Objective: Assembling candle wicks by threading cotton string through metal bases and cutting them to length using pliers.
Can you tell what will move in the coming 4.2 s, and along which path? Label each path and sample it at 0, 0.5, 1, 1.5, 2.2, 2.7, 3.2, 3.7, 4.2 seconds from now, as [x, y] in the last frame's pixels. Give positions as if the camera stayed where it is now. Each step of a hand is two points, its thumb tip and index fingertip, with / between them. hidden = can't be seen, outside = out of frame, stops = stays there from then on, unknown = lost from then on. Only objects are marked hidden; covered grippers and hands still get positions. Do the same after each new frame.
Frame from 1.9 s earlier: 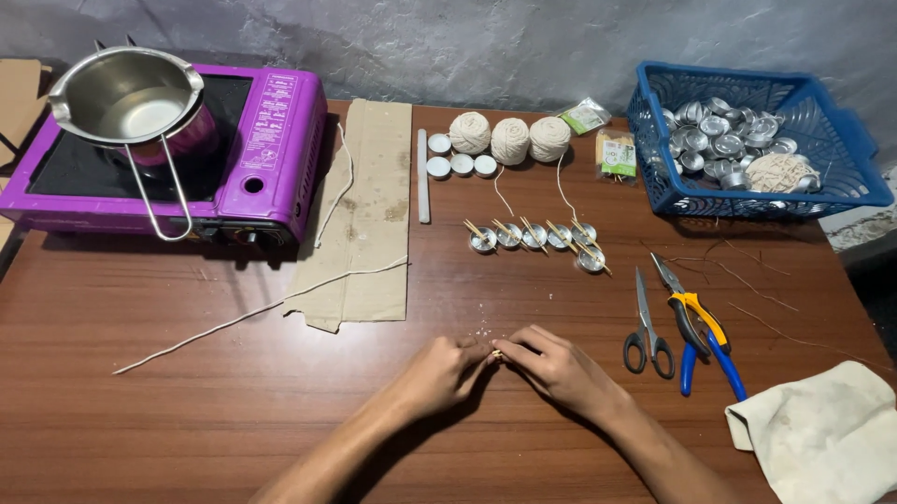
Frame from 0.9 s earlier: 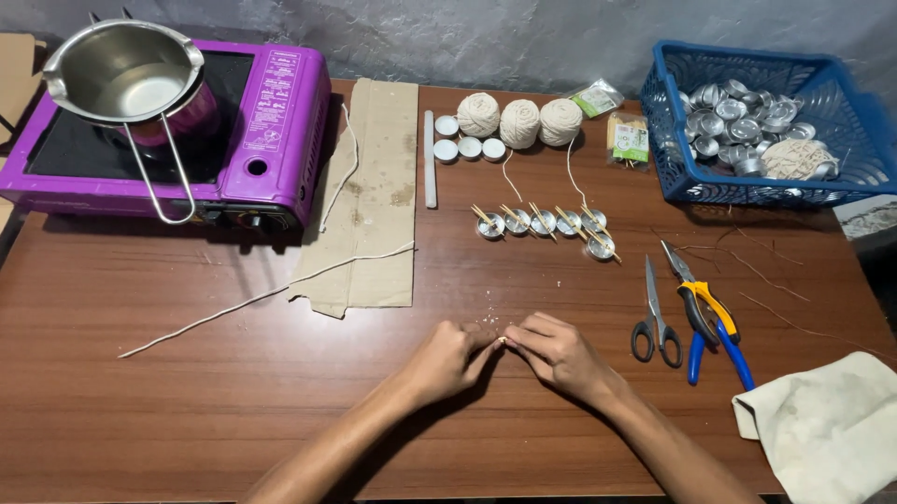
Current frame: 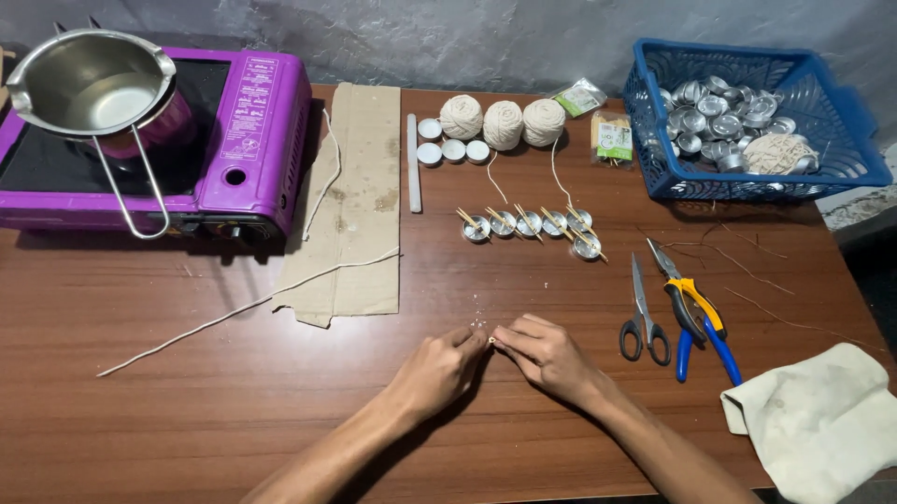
thin copper wire piece: hidden hidden hidden hidden hidden hidden [640, 247] [507, 325] [491, 330]
right hand: [498, 346]/[491, 333] [500, 351]/[490, 343] [499, 350]/[492, 344] [499, 350]/[494, 344] [515, 339]/[507, 311] [633, 227]/[641, 221] [629, 240]/[628, 235] [516, 327]/[504, 325] [504, 338]/[497, 332]

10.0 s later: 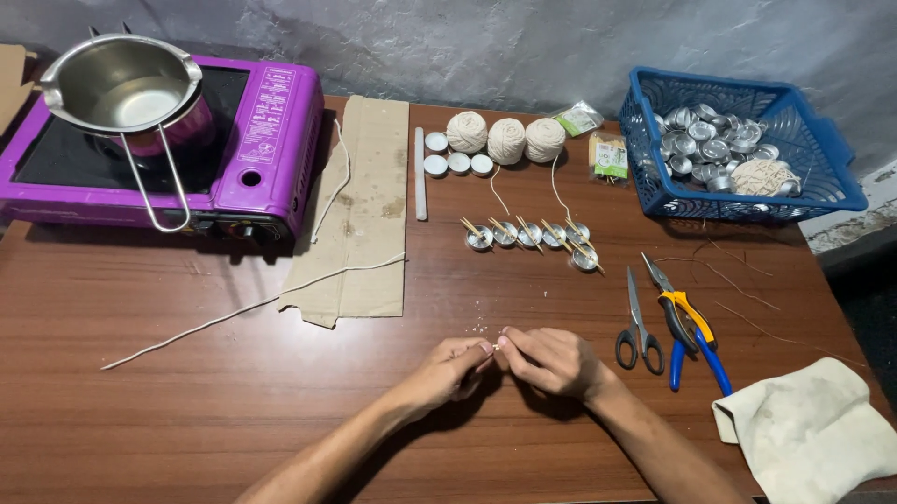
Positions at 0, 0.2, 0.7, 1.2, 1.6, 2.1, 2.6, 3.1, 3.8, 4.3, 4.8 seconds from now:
pair of wooden toothpicks with short wick: [495, 347] [495, 346] [494, 351] [490, 334] [494, 330] [494, 331] [494, 335] [496, 337] [498, 337] [497, 340] [481, 322]
left hand: [495, 342]/[483, 371] [493, 348]/[482, 372] [490, 353]/[479, 372] [484, 336]/[482, 360] [480, 332]/[483, 361] [483, 334]/[486, 363] [484, 342]/[472, 362] [487, 342]/[485, 368] [484, 344]/[476, 367] [487, 350]/[479, 370] [476, 333]/[494, 315]
right hand: [516, 365]/[502, 348] [514, 365]/[500, 347] [511, 362]/[499, 347] [496, 338]/[490, 327] [506, 335]/[503, 321] [501, 337]/[492, 330] [504, 339]/[500, 345] [503, 340]/[499, 344] [503, 343]/[512, 374] [502, 343]/[511, 375] [496, 352]/[508, 384]

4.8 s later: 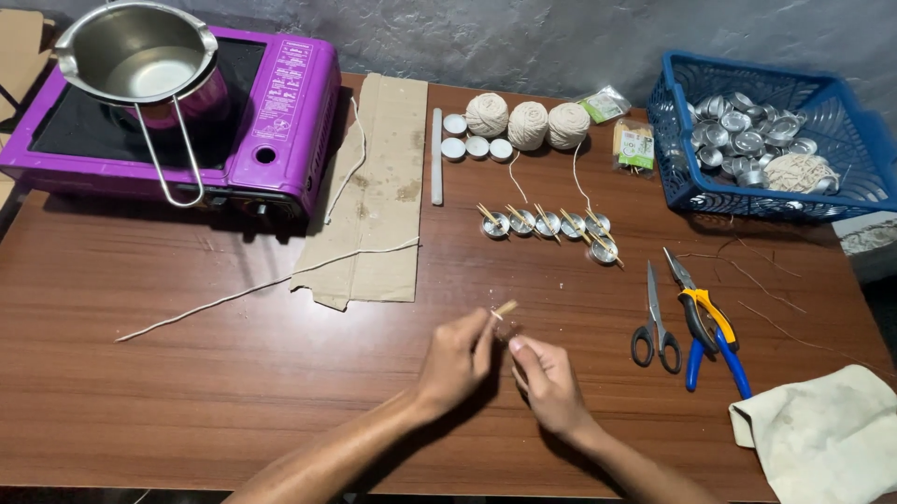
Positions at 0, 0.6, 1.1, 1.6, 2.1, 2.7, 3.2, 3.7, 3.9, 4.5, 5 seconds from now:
pair of wooden toothpicks with short wick: [500, 312] [510, 320] [512, 327] [515, 337] stops
thin copper wire piece: hidden hidden hidden hidden hidden hidden hidden hidden hidden [515, 342] [516, 307]
left hand: [494, 323]/[514, 306] [499, 325]/[494, 351] [502, 328]/[496, 356] [504, 333]/[496, 363] [505, 330]/[497, 361] [502, 330]/[494, 362] [503, 332]/[494, 363] [508, 335]/[495, 365] stops
right hand: [513, 343]/[525, 377] [537, 316]/[528, 307] [539, 322]/[532, 297] [527, 340]/[512, 328] [532, 331]/[522, 301] [547, 314]/[532, 305] [531, 324]/[516, 310] [520, 342]/[507, 341] [516, 350]/[503, 342] [510, 343]/[516, 331] [520, 338]/[521, 335]

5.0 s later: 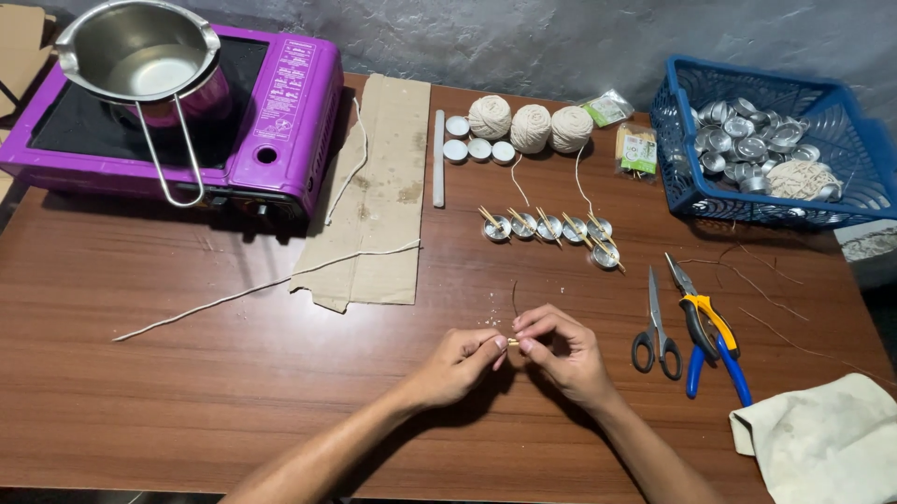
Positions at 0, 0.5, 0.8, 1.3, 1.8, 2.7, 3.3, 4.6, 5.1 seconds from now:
thin copper wire piece: [514, 311] [514, 314] [507, 314] [506, 314] [513, 319] [549, 324] [546, 332] [530, 315] [520, 335]
right hand: [519, 341]/[519, 339] [515, 346]/[516, 335] [514, 349]/[515, 340] [514, 351]/[518, 337] [513, 352]/[518, 346] [528, 362]/[523, 351] [526, 362]/[523, 357] [520, 346]/[517, 341] [519, 344]/[513, 345]

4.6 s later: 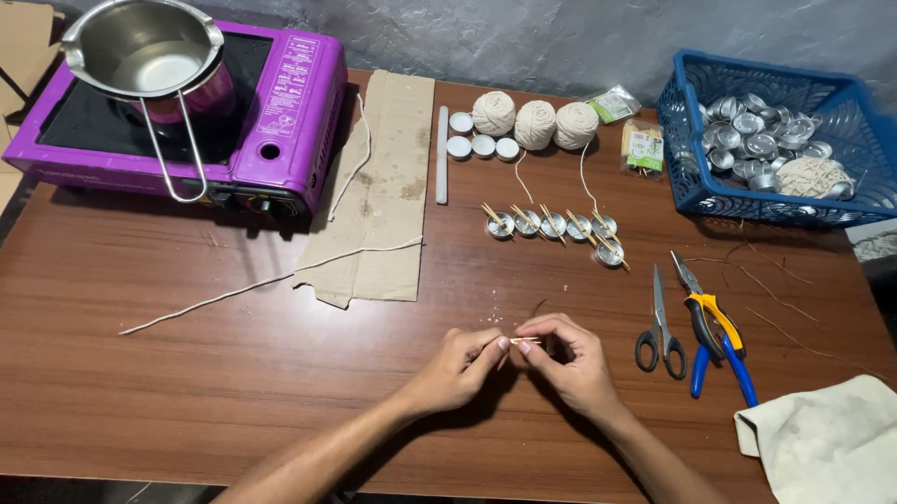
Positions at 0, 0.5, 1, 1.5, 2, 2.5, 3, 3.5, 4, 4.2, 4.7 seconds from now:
pair of wooden toothpicks with short wick: [517, 340] [515, 338] [514, 330] [514, 333] [516, 330] [514, 327] [512, 327] [508, 333] [512, 363] [519, 367] [519, 343]
thin copper wire piece: [533, 314] [523, 333] hidden hidden hidden hidden hidden hidden hidden hidden hidden
left hand: [507, 341]/[491, 369] [508, 341]/[514, 362] [503, 335]/[490, 362] [506, 339]/[487, 362] [505, 338]/[491, 360] [506, 336]/[502, 355] [506, 340]/[499, 350] [505, 346]/[510, 342] [497, 369]/[500, 372] [499, 378]/[505, 380] [504, 356]/[495, 363]
right hand: [522, 345]/[520, 339] [521, 342]/[515, 343] [521, 338]/[519, 347] [522, 338]/[522, 350] [523, 335]/[524, 344] [521, 331]/[521, 339] [518, 331]/[516, 341] [522, 346]/[523, 336] [522, 353]/[522, 358] [527, 358]/[530, 364] [532, 350]/[524, 342]

